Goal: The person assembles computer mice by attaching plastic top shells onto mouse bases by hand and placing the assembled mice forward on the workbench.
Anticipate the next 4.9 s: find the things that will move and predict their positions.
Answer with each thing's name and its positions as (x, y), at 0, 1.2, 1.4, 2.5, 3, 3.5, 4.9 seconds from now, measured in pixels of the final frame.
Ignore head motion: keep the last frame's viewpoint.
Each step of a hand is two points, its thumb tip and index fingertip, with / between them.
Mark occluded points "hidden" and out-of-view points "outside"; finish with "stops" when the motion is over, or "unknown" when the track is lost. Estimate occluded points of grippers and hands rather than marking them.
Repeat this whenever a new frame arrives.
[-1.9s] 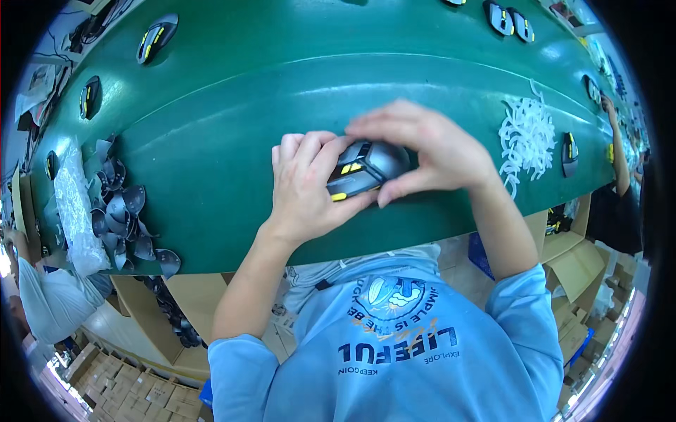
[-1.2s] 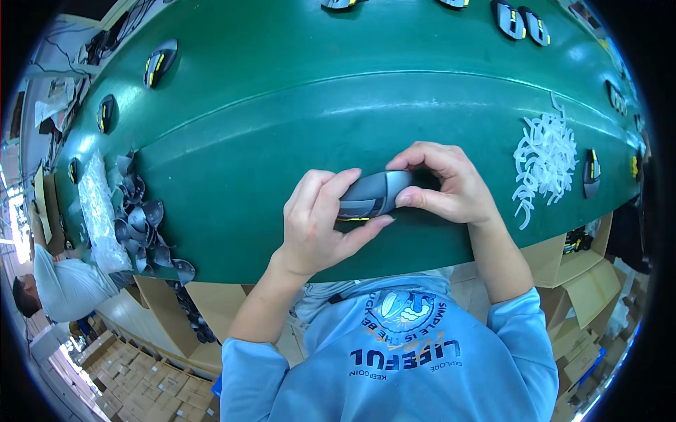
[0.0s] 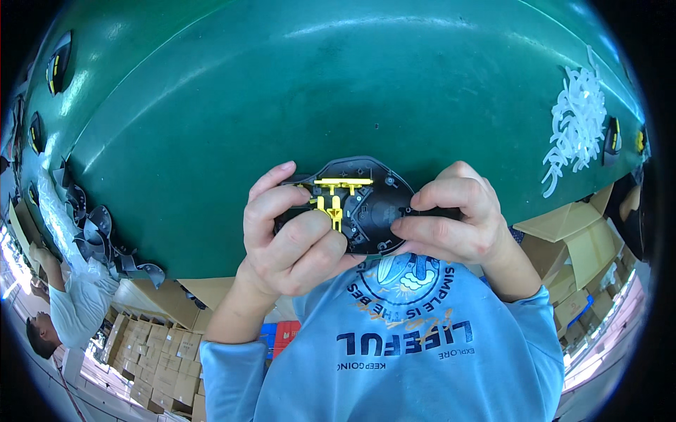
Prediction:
grey and yellow computer mouse: (349, 207) (366, 182) (369, 174) (377, 177) (345, 99) (329, 159) (406, 209)
left hand: (369, 243)/(335, 237) (380, 218)/(345, 199) (374, 208)/(344, 192) (381, 208)/(354, 196) (370, 149)/(331, 147) (355, 199)/(326, 196) (417, 225)/(385, 146)
right hand: (397, 238)/(398, 223) (407, 212)/(410, 190) (405, 205)/(415, 181) (411, 206)/(416, 190) (387, 124)/(377, 108) (365, 193)/(358, 96) (418, 265)/(420, 191)

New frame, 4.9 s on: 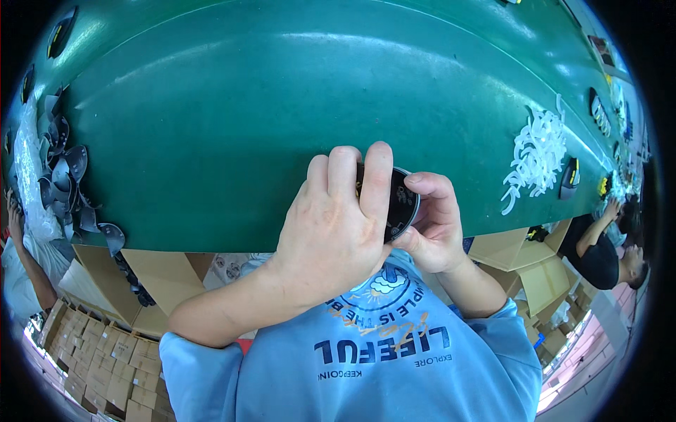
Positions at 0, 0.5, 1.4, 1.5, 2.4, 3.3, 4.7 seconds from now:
grey and yellow computer mouse: (389, 200) (376, 204) (329, 148) (328, 148) outside stops
grey and yellow computer mouse: outside outside outside outside outside (351, 160) (398, 158)
left hand: (392, 222)/(381, 141) (374, 227)/(377, 139) (329, 175)/(330, 105) (331, 175)/(330, 103) outside (308, 162)/(292, 104) (391, 174)/(397, 108)
right hand: (395, 253)/(406, 182) (378, 251)/(370, 160) (359, 176)/(344, 132) (360, 172)/(345, 129) (498, 185)/(504, 175) (513, 121)/(510, 116) (409, 178)/(407, 127)

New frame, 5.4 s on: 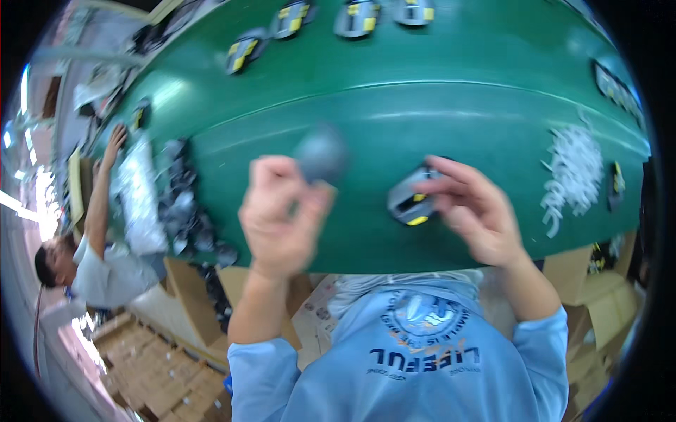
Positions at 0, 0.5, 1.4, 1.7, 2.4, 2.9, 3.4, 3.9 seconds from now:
grey and yellow computer mouse: (418, 195) (431, 197) (419, 195) (419, 195) (419, 200) (419, 195) (408, 39) (408, 39)
grey and yellow computer mouse: (292, 17) (292, 17) (292, 17) (292, 17) (292, 17) (292, 17) (292, 17) (229, 51)
grey plastic top shell: (322, 155) (452, 178) (447, 190) (444, 192) (447, 198) (443, 194) (414, 30) (414, 30)
left hand: (334, 193)/(321, 187) (419, 221)/(421, 168) (408, 220)/(426, 173) (406, 222)/(424, 173) (427, 193)/(396, 166) (426, 190)/(408, 159) (407, 56)/(358, 9) (236, 55)/(213, 53)
right hand: (444, 210)/(430, 165) (458, 192)/(452, 153) (444, 220)/(443, 173) (442, 225)/(440, 177) (438, 213)/(438, 170) (433, 210)/(430, 167) (481, 163)/(484, 130) (495, 199)/(497, 184)

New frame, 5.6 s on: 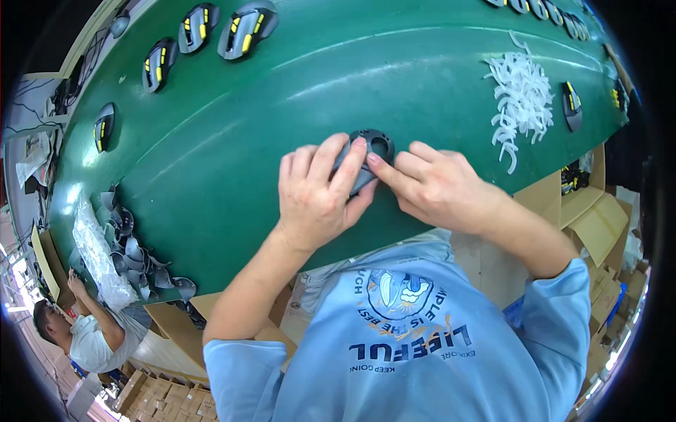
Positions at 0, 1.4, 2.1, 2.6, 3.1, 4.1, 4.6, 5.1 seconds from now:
grey and yellow computer mouse: (361, 164) (340, 187) (332, 184) (318, 174) (326, 186) (226, 41) stops
grey and yellow computer mouse: (158, 64) (158, 64) (158, 64) (158, 64) (158, 64) (115, 136) (320, 173) (345, 170)
grey plastic top shell: hidden (360, 157) (357, 171) (344, 158) (343, 176) (240, 25) stops
left hand: (361, 181)/(363, 140) (344, 205)/(320, 150) (331, 210)/(320, 150) (340, 177)/(291, 161) (330, 213)/(315, 157) (122, 148)/(106, 140) (316, 201)/(293, 147) (345, 188)/(318, 141)
right hand: (406, 183)/(380, 158) (361, 171)/(341, 141) (364, 196)/(342, 156) (359, 190)/(339, 151) (370, 181)/(358, 110) (520, 126)/(524, 115) (478, 74)/(480, 67) (371, 148)/(362, 134)

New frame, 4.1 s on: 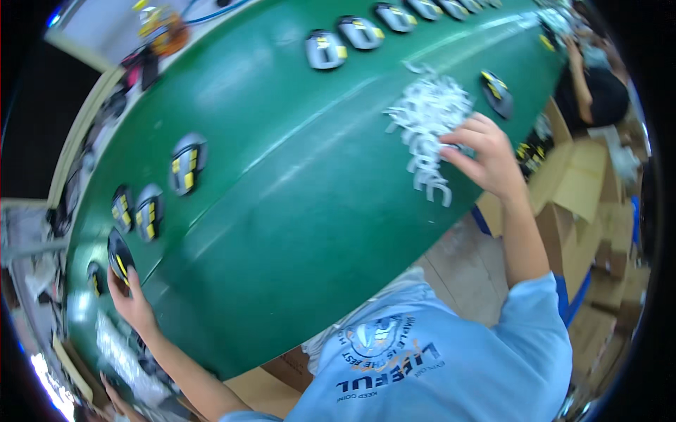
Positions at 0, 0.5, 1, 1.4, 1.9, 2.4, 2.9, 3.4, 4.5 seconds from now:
grey and yellow computer mouse: (120, 258) (285, 263) (301, 257) (296, 260) (301, 264) (305, 255) (306, 251) (300, 262) (293, 268)
grey plastic top shell: (208, 372) (208, 372) (208, 372) (208, 372) (208, 372) (208, 372) (209, 361) (296, 247) (299, 258)
curved translucent plastic strip: hidden hidden (300, 249) (295, 244) (302, 253) (306, 244) (311, 235) hidden hidden
left hand: (129, 268)/(114, 261) (293, 283)/(258, 248) (311, 267)/(275, 240) (317, 270)/(310, 245) (321, 271)/(286, 247) (324, 270)/(297, 243) (224, 365)/(215, 362) (322, 269)/(276, 241) (315, 277)/(285, 242)
right hand: (445, 152)/(446, 140) (394, 120)/(395, 113) (313, 235)/(301, 228) (304, 227)/(291, 224) (321, 253)/(291, 236) (325, 236)/(295, 222) (347, 221)/(306, 169) (318, 232)/(293, 219) (331, 259)/(299, 233)

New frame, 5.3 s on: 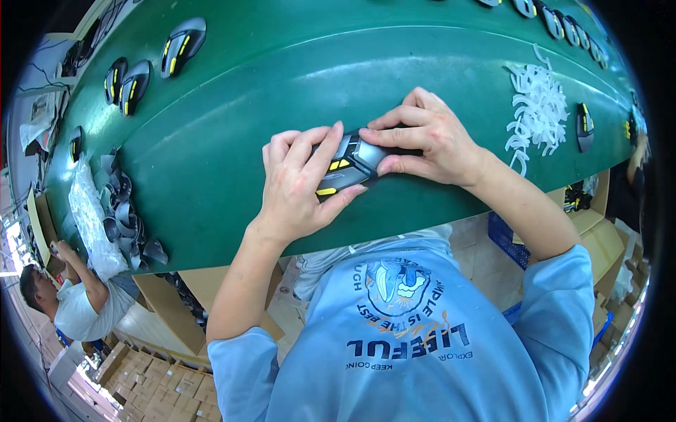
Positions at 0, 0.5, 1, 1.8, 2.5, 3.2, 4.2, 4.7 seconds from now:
grey and yellow computer mouse: (346, 166) (349, 163) (346, 163) (203, 28) stops
grey and yellow computer mouse: outside outside outside outside outside (328, 170) (360, 155) (366, 158)
grey plastic top shell: (372, 155) (375, 154) (376, 151) (215, 11) stops
curved translucent plastic strip: hidden hidden hidden hidden hidden (516, 60) (375, 142) (370, 145)
left hand: (355, 188)/(339, 125) (356, 157)/(328, 131) (354, 154)/(301, 107) (191, 42)/(159, 40) outside (314, 189)/(310, 141) (357, 180)/(381, 161) (361, 180)/(380, 163)
right hand: (384, 170)/(364, 135) (381, 171)/(362, 124) (375, 166)/(358, 123) (398, 160)/(390, 116) (402, 158)/(399, 137) (509, 61)/(511, 61) (392, 134)/(382, 124) (397, 169)/(367, 125)

